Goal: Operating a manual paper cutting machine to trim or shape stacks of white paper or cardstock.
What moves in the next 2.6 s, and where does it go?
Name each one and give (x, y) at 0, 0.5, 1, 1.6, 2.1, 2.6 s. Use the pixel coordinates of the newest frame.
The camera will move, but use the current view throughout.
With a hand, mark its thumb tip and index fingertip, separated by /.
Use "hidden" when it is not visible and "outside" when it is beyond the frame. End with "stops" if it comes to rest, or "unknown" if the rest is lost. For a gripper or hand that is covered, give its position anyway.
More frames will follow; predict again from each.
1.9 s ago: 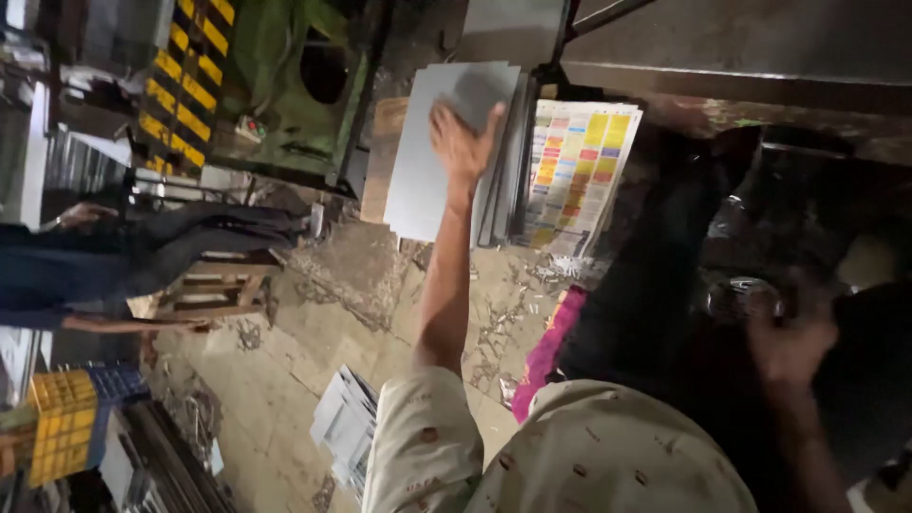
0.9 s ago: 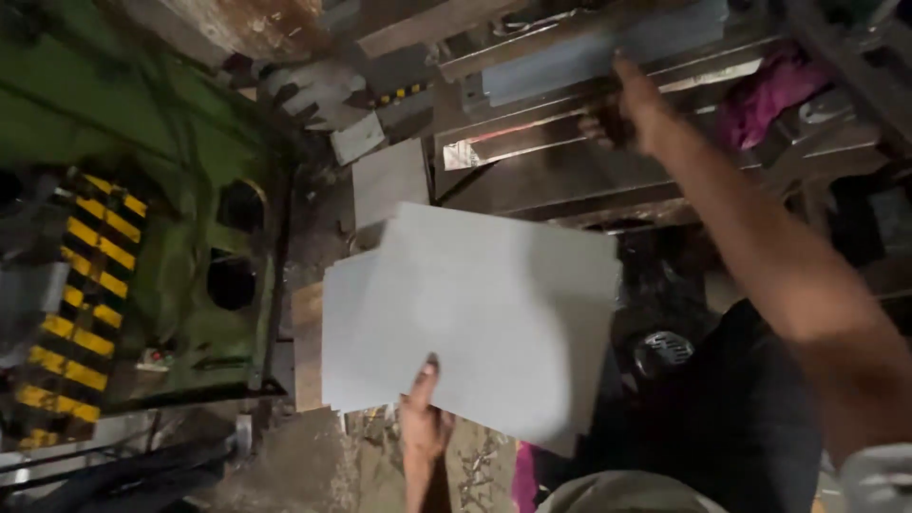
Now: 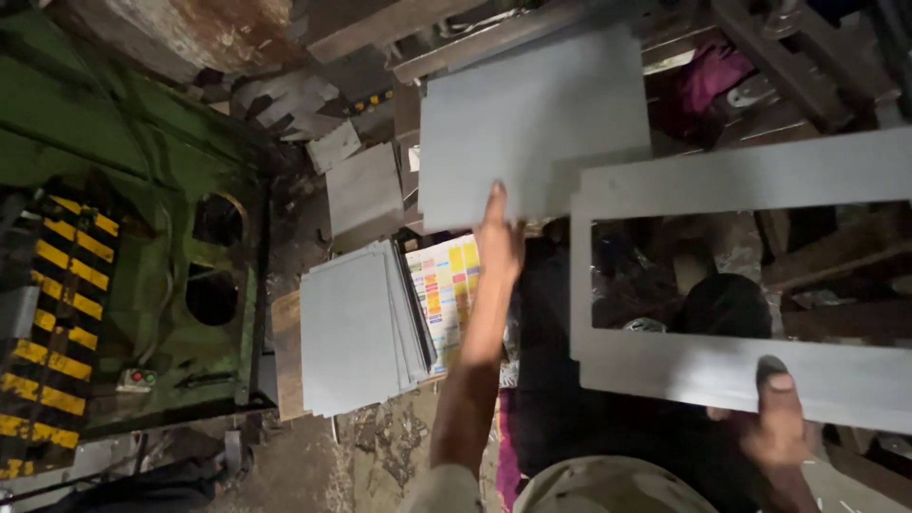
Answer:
grey sheet with rectangular window: (770, 278) (728, 320) outside outside stops
grey sheet with notched corners: (534, 128) (533, 53) (531, 74) (531, 74) (531, 74) hidden
left hand: (494, 186)/(502, 183) (521, 69)/(531, 79) (591, 301)/(596, 308) (603, 331)/(605, 323) (596, 343)/(596, 334) (597, 351)/(597, 344)
right hand: (747, 377)/(720, 377) (741, 398)/(729, 388) outside/(893, 470) outside outside outside

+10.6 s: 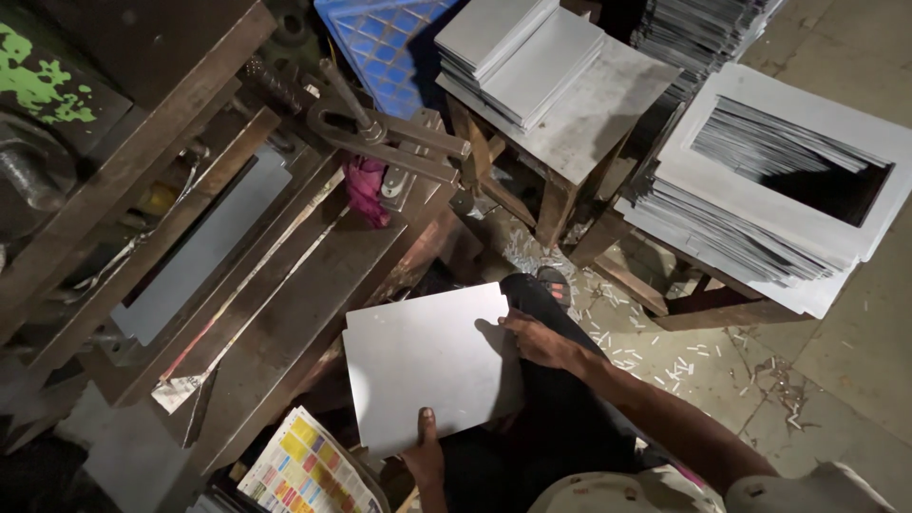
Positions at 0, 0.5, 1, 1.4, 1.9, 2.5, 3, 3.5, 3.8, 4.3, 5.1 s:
left hand: (430, 411)/(414, 411) (428, 410)/(415, 409) (428, 409)/(413, 407) (430, 411)/(417, 408) (429, 410)/(423, 411) (428, 411)/(417, 410) (429, 409)/(420, 410) (428, 407)/(413, 410) (430, 407)/(414, 411) (431, 398)/(421, 382) (428, 408)/(409, 405)

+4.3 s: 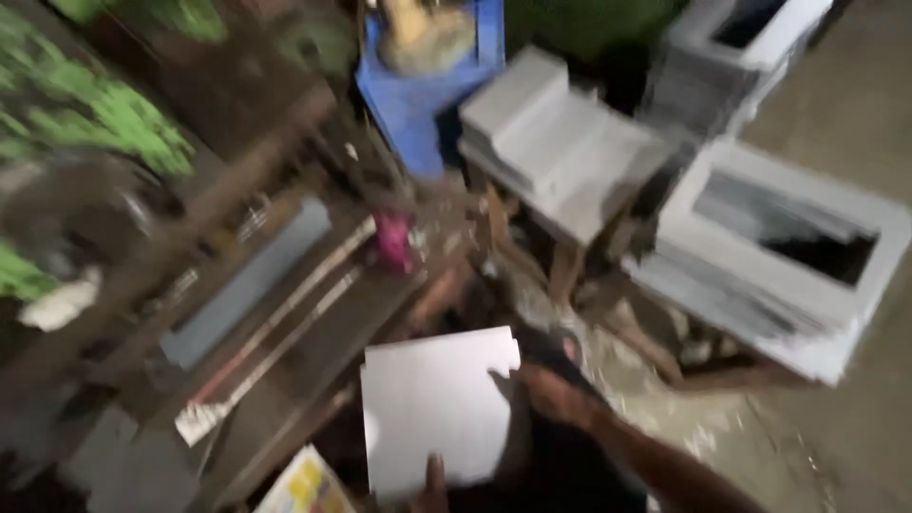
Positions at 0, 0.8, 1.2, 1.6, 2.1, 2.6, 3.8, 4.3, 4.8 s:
grey sheet with notched corners: (442, 409) (438, 417) (438, 414) (436, 451) (435, 424) stops
left hand: (437, 456)/(429, 438) (435, 464)/(415, 460) (434, 460)/(415, 458) (432, 461)/(423, 458) (431, 470)/(411, 464) stops
right hand: (512, 370)/(492, 368) (513, 376)/(505, 374) (512, 371)/(503, 370) (507, 408)/(496, 409) (513, 379)/(499, 373) stops

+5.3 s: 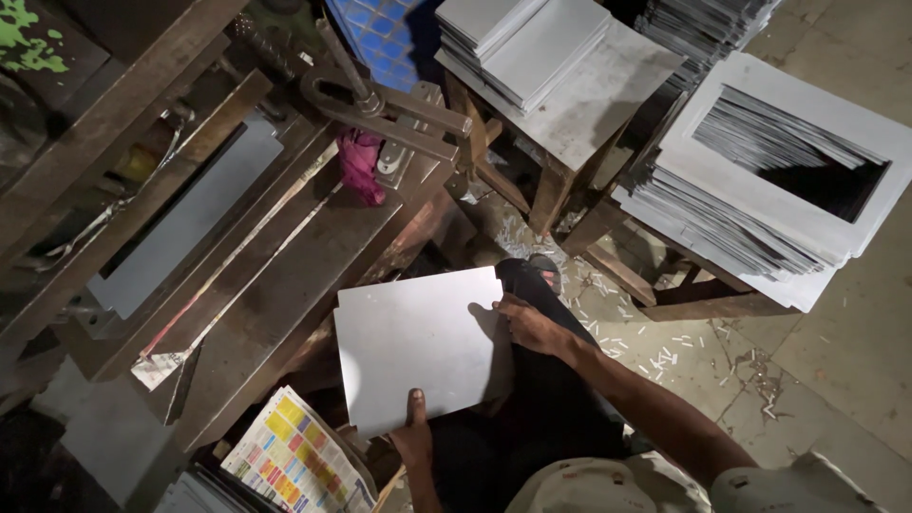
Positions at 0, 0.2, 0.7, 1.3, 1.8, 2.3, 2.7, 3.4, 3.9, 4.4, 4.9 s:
grey sheet with notched corners: (422, 349) (424, 350) (422, 350) (424, 349) (425, 349) (423, 348) (423, 348) (426, 344) (438, 348) (427, 365) (440, 389)
left hand: (419, 391)/(404, 392) (420, 391)/(399, 391) (419, 394)/(406, 392) (420, 392)/(406, 389) (421, 392)/(398, 389) (420, 391)/(397, 392) (420, 392)/(404, 391) (422, 386)/(408, 384) (427, 405)/(419, 404) (429, 423)/(426, 415) (444, 443)/(439, 437)
right hand: (498, 305)/(486, 302) (500, 305)/(485, 303) (497, 306)/(485, 302) (497, 305)/(485, 299) (497, 305)/(489, 299) (498, 304)/(484, 296) (496, 304)/(484, 298) (500, 301)/(488, 293) (523, 305)/(509, 296) (361, 192)/(378, 194) (205, 178)/(222, 215)

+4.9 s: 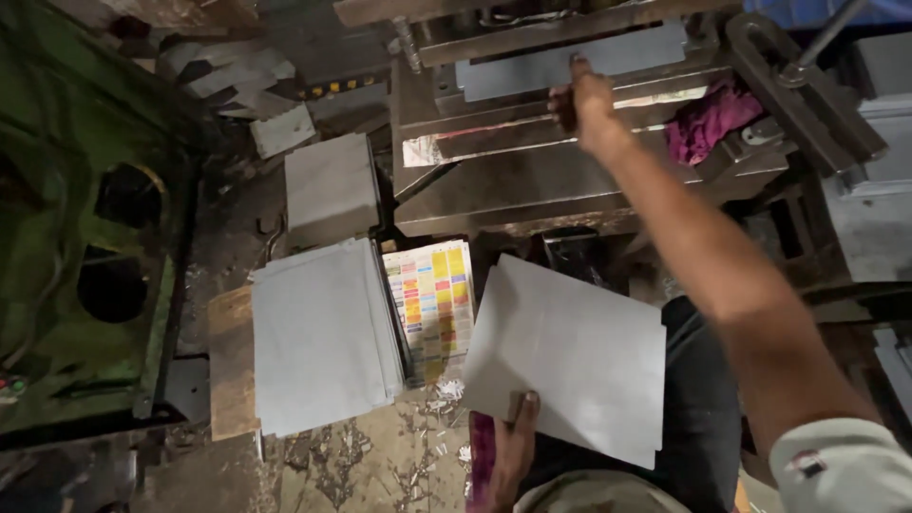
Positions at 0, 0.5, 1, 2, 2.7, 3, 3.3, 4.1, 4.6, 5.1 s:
grey sheet with notched corners: (570, 61) (596, 97) (761, 347) hidden hidden hidden hidden outside stops
grey sheet with notched corners: (567, 358) (569, 363) (532, 361) (615, 229) (588, 49) (591, 34) (594, 62) stops
left hand: (532, 395)/(526, 387) (535, 398)/(524, 388) (494, 389)/(487, 377) (544, 298)/(534, 273) (543, 74)/(541, 89) (562, 53)/(572, 68) (624, 221)/(627, 218) (585, 342)/(585, 334) stops
right hand: (581, 52)/(558, 89) (608, 143)/(591, 153) (742, 406)/(698, 409) (666, 375)/(652, 376) (648, 379)/(638, 384) (642, 369)/(633, 376) (615, 379)/(606, 382) (562, 372)/(558, 374) (553, 373)/(546, 369) (560, 368)/(562, 367)

